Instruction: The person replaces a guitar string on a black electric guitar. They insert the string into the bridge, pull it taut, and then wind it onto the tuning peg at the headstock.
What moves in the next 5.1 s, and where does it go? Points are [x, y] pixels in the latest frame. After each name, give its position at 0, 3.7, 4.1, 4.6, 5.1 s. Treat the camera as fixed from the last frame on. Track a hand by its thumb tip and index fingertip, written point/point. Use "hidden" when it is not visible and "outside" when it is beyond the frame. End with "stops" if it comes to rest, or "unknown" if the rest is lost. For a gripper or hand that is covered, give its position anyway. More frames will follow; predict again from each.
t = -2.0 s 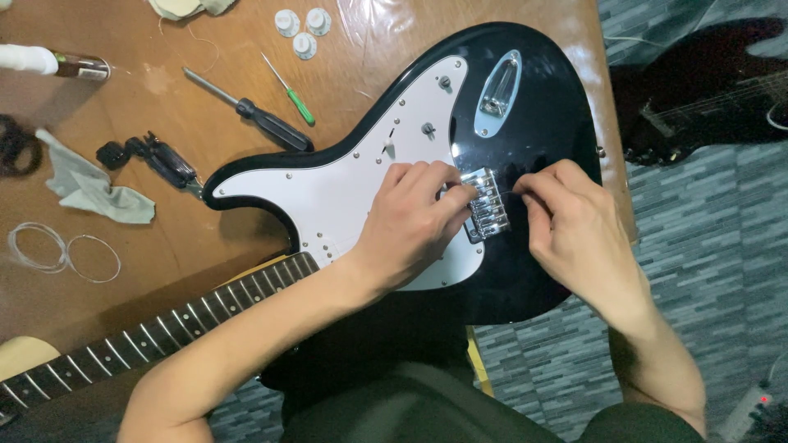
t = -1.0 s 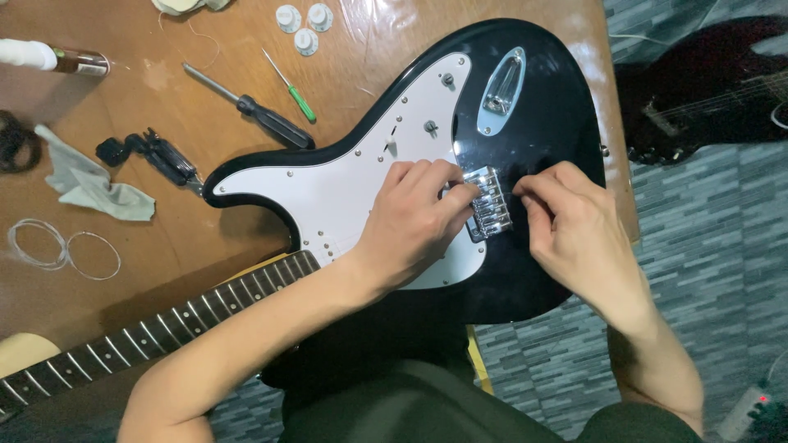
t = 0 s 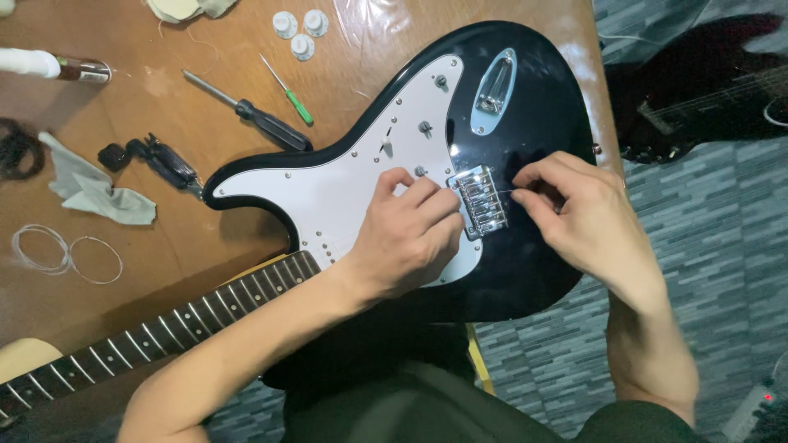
thin metal guitar string: [504, 191] [234, 287] [62, 356] outside outside
left hand: [456, 212]/[446, 226] outside outside outside outside
right hand: [519, 195]/[515, 187] [494, 180]/[497, 164] [248, 326]/[236, 318] outside outside

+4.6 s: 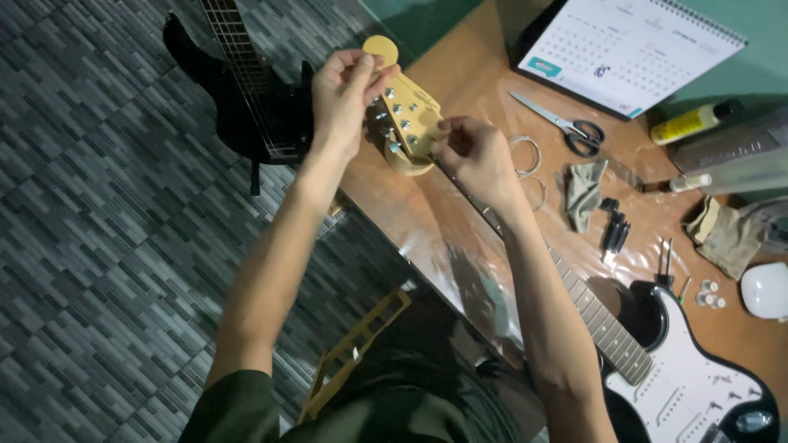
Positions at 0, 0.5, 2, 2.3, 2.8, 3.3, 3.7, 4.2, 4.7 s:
thin metal guitar string: [412, 113] [406, 92] [396, 95] [394, 96] [396, 99] stops
left hand: [373, 62]/[376, 59] [404, 96]/[404, 96] [386, 100]/[391, 88] [386, 99]/[392, 88] [387, 100]/[390, 89] [397, 98]/[395, 99] [399, 98]/[398, 94] [387, 103]/[391, 88] [388, 101]/[392, 88]
right hand: [435, 145]/[442, 136] [415, 96]/[413, 96] [410, 101]/[404, 98] [416, 107]/[402, 111] [418, 106]/[410, 103] [412, 106]/[410, 102] [416, 106]/[416, 107] stops

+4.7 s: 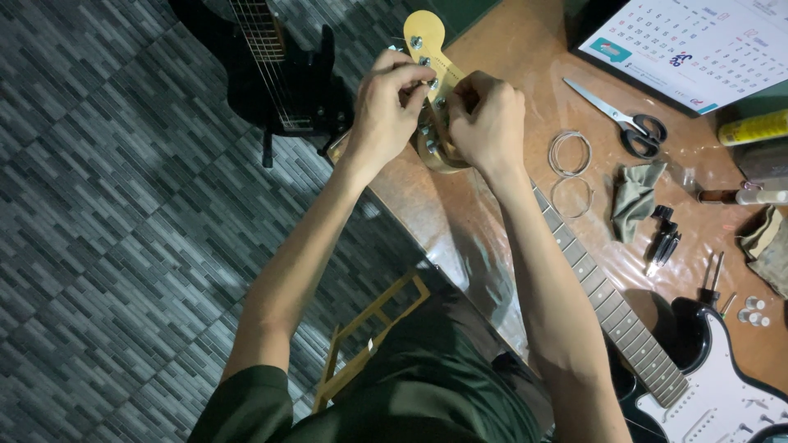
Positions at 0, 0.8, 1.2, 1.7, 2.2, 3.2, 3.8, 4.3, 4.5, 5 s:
thin metal guitar string: [442, 89] [434, 82] [453, 98] [462, 115] [462, 121] [487, 145] [497, 149] [485, 152] [490, 159] [491, 155]
black string winder: [664, 237] [664, 237] [664, 237] [664, 237] [664, 237] [664, 237] [634, 211] [760, 193] [480, 100] [382, 105]
left hand: [426, 88]/[432, 74] [428, 84]/[422, 81] [403, 68]/[400, 64] [402, 56]/[398, 57] [397, 72]/[393, 69] [449, 125]/[444, 122] [672, 240]/[660, 228] [728, 235]/[758, 191] [500, 153]/[501, 121] [387, 115]/[372, 102]
right hand: [460, 103]/[456, 105] [449, 90]/[440, 90] [486, 132]/[487, 128] [517, 169]/[507, 154] [493, 194]/[505, 157] [498, 201]/[503, 163] [501, 185]/[500, 162] [492, 202]/[500, 164] [504, 204]/[505, 175] [510, 203]/[508, 167]

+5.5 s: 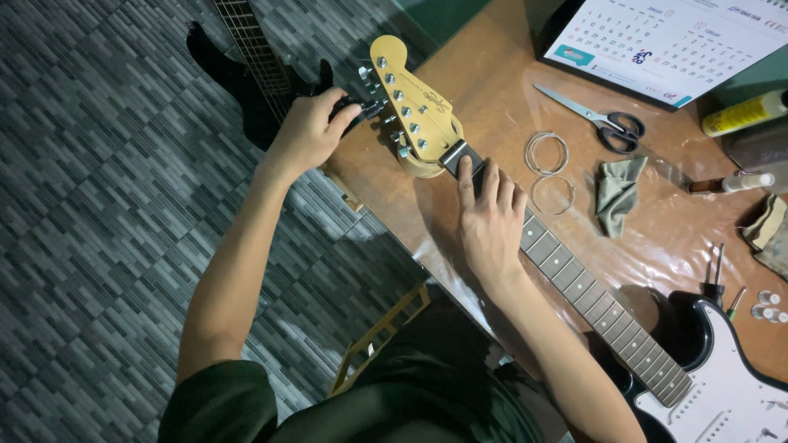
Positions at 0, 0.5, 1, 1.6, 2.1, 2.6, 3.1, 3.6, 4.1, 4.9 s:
black string winder: [357, 110] [360, 98] [360, 121] [364, 97] [374, 119] [360, 111] [366, 93] [368, 112] [375, 115] [370, 122]
left hand: [363, 110]/[353, 113] [354, 92]/[346, 109] [369, 141]/[363, 139] [355, 88]/[343, 109] [368, 123]/[365, 143] [374, 127]/[362, 128] [357, 86]/[349, 100] [375, 124]/[358, 136] [375, 131]/[363, 141] [374, 138]/[361, 142]

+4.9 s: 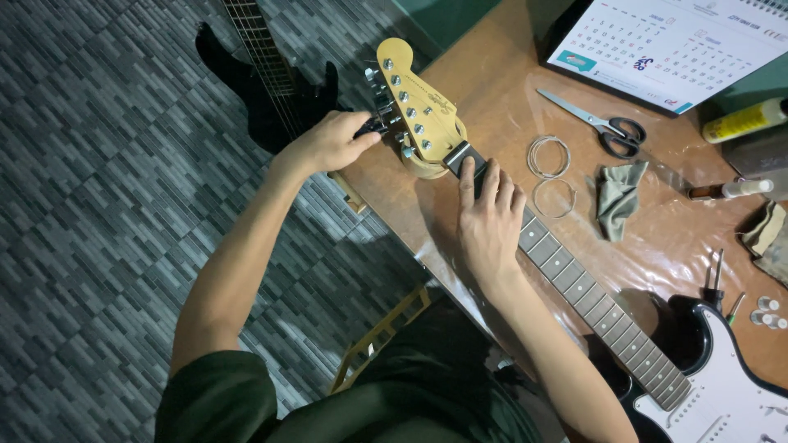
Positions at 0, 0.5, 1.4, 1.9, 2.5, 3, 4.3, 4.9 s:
black string winder: [376, 122] [374, 112] [374, 92] [374, 105] [375, 96] [376, 108] [373, 108] [372, 90]
left hand: [378, 138]/[366, 142] [359, 130]/[358, 119] [360, 100]/[347, 108] [370, 126]/[359, 129] [360, 108]/[349, 111] [370, 129]/[355, 131] [366, 130]/[355, 134] [361, 96]/[346, 111]

